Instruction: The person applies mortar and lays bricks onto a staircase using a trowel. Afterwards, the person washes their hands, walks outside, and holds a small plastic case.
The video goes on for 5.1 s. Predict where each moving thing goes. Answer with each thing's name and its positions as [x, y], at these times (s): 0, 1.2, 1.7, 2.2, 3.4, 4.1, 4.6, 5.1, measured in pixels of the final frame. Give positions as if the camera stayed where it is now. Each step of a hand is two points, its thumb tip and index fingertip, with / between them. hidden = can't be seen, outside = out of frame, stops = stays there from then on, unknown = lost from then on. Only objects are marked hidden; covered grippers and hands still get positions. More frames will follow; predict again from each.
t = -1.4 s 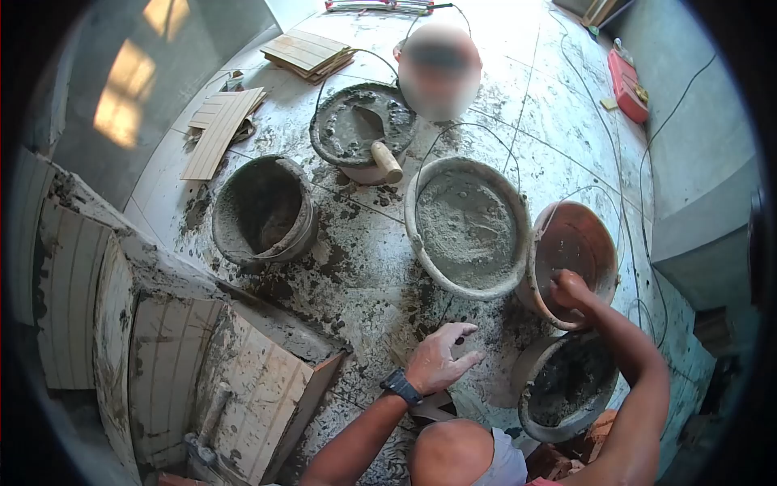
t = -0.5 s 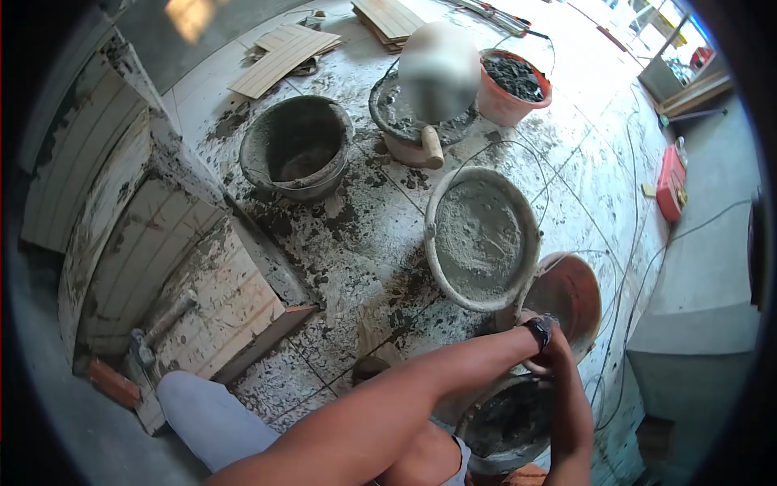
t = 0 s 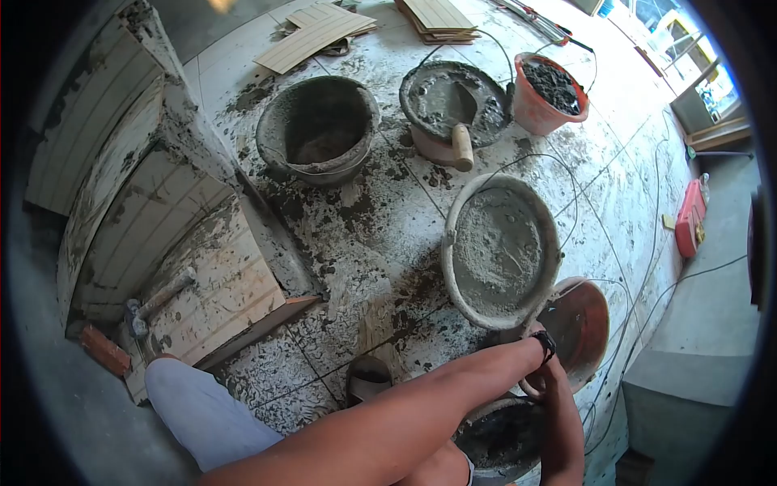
wooden-handled trowel: [461, 122] [461, 122] [473, 83] outside [36, 224] [36, 234] [41, 222] [37, 232]
left hand: [527, 346]/[523, 338] [350, 384]/[352, 368] [223, 445]/[227, 425] unknown
right hand: [526, 348]/[525, 346] [464, 169]/[480, 147] [484, 108]/[488, 102] [112, 61]/[152, 38] [32, 239]/[38, 222] [37, 253]/[37, 238] [39, 241]/[40, 224] [36, 255]/[37, 241]

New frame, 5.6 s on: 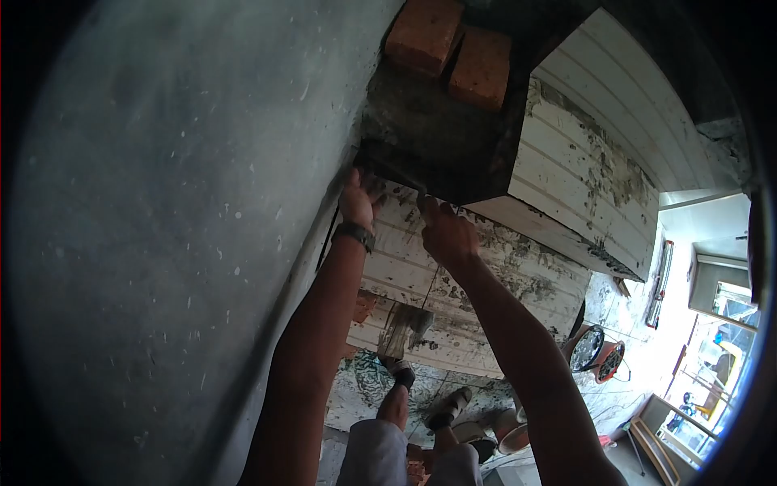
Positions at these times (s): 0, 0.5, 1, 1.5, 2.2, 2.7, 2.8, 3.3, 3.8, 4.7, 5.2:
wooden-handled trowel: [407, 177] [412, 184] [421, 183] [427, 212] [438, 192] [585, 349] [598, 355] [576, 373] [583, 370] [597, 368] [581, 351]
left hand: [350, 166]/[364, 165] [340, 215]/[355, 212] [356, 260]/[365, 250] [372, 239]/[369, 230] [375, 246]/[365, 231] [425, 234]/[410, 229] [443, 215]/[396, 188] [525, 400]/[512, 387] [530, 391]/[523, 381] [540, 393]/[534, 384] [540, 397]/[532, 390]
right hand: [434, 231]/[429, 206] [439, 234]/[429, 206] [442, 218]/[434, 196] [440, 264]/[440, 243] [451, 238]/[448, 213] [551, 376]/[560, 372] [568, 380]/[574, 376] [567, 380]/[563, 384] [578, 376]/[577, 378] [592, 386]/[591, 385] [576, 357]/[573, 358]

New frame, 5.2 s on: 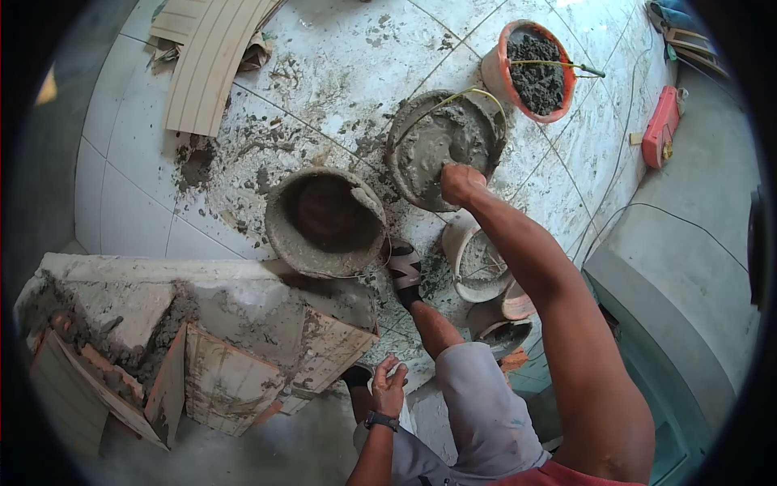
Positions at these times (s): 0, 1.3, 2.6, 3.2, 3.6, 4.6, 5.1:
wooden-handled trowel: [447, 160] [454, 169] [457, 183] [466, 178] [477, 195] [213, 447] [184, 431]
left hand: [401, 367]/[393, 357] [402, 368]/[391, 357] [406, 363]/[395, 351] [411, 364]/[399, 352] [406, 370]/[392, 357] [319, 455]/[319, 445] [336, 456]/[338, 444]
right hand: [448, 185]/[451, 185] [458, 212]/[464, 206] [467, 227]/[467, 218] [479, 231]/[477, 224] [493, 255]/[490, 243] [237, 463]/[233, 454] [207, 438]/[198, 432]

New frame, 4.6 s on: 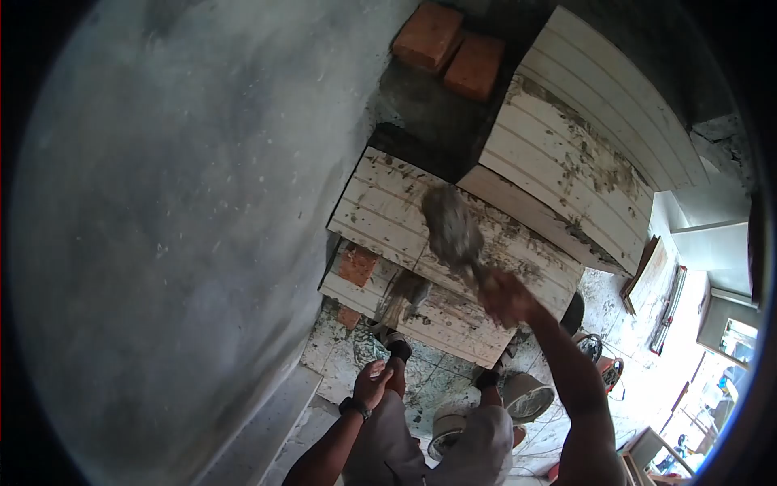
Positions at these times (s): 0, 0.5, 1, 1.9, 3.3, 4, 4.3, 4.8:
wooden-handled trowel: [459, 241] [418, 164] [380, 171] [405, 177] [431, 191] [389, 173] [428, 206] [403, 211]
left hand: [390, 370]/[382, 361] [385, 387]/[383, 379] [332, 331]/[327, 308] unknown
right hand: [484, 296]/[478, 284] [429, 214]/[434, 198] [353, 205]/[362, 202] [397, 211]/[399, 216] [421, 216]/[421, 221] [372, 206]/[377, 204] [396, 232]/[412, 236] [375, 225]/[375, 229]

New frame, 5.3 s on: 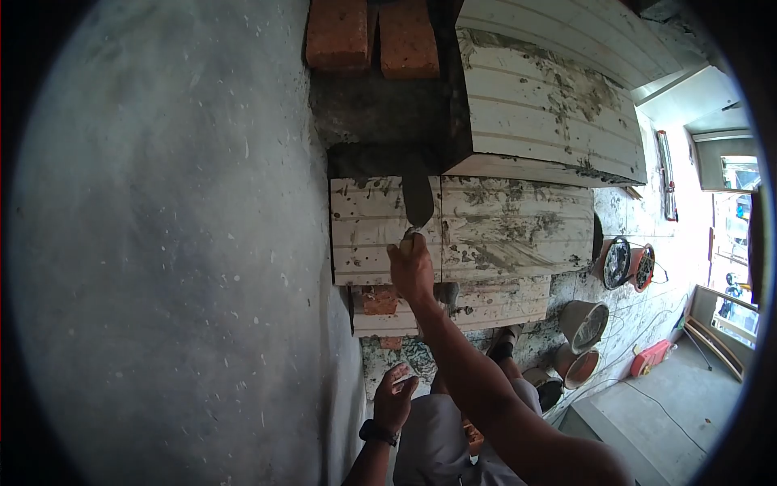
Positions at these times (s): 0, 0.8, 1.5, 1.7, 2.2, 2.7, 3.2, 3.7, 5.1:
wooden-handled trowel: [418, 204] [420, 202] [384, 197] [387, 197] [400, 211] [361, 204] [358, 194] [364, 192] [385, 174]
right hand: [394, 247]/[409, 242] [421, 228]/[412, 228] [387, 227]/[375, 234] [388, 221]/[373, 228] [381, 243]/[380, 250] [336, 236]/[343, 242] [338, 232]/[350, 232] [352, 232]/[365, 224] [406, 210]/[408, 195]

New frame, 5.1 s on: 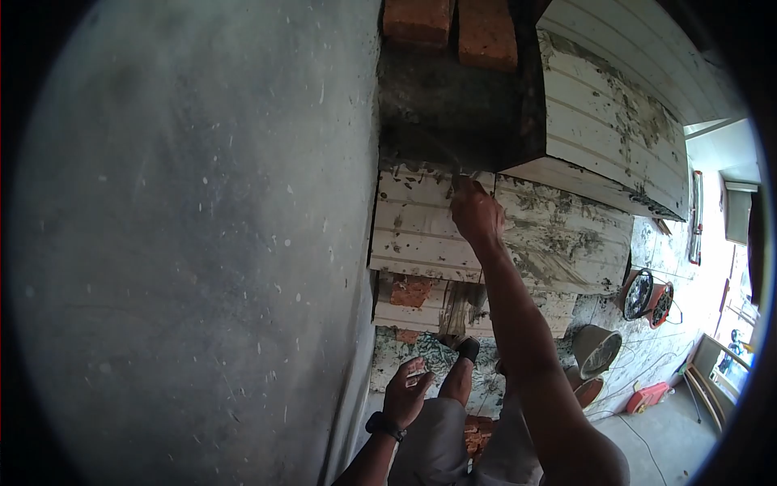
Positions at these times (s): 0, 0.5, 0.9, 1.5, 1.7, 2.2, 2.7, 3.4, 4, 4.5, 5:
wooden-handled trowel: [444, 160] [421, 188] [404, 179] [402, 175] [418, 178] [463, 186] [424, 182] [424, 180] [485, 185] [453, 183] [495, 199]
right hand: [460, 202]/[465, 186] [417, 218]/[408, 229] [397, 204]/[393, 219] [389, 200]/[387, 216] [400, 204]/[401, 214] [458, 207]/[444, 216] [415, 208]/[404, 221] [407, 207]/[405, 221] [468, 219]/[475, 221] [455, 229]/[466, 222] [476, 241]/[488, 230]

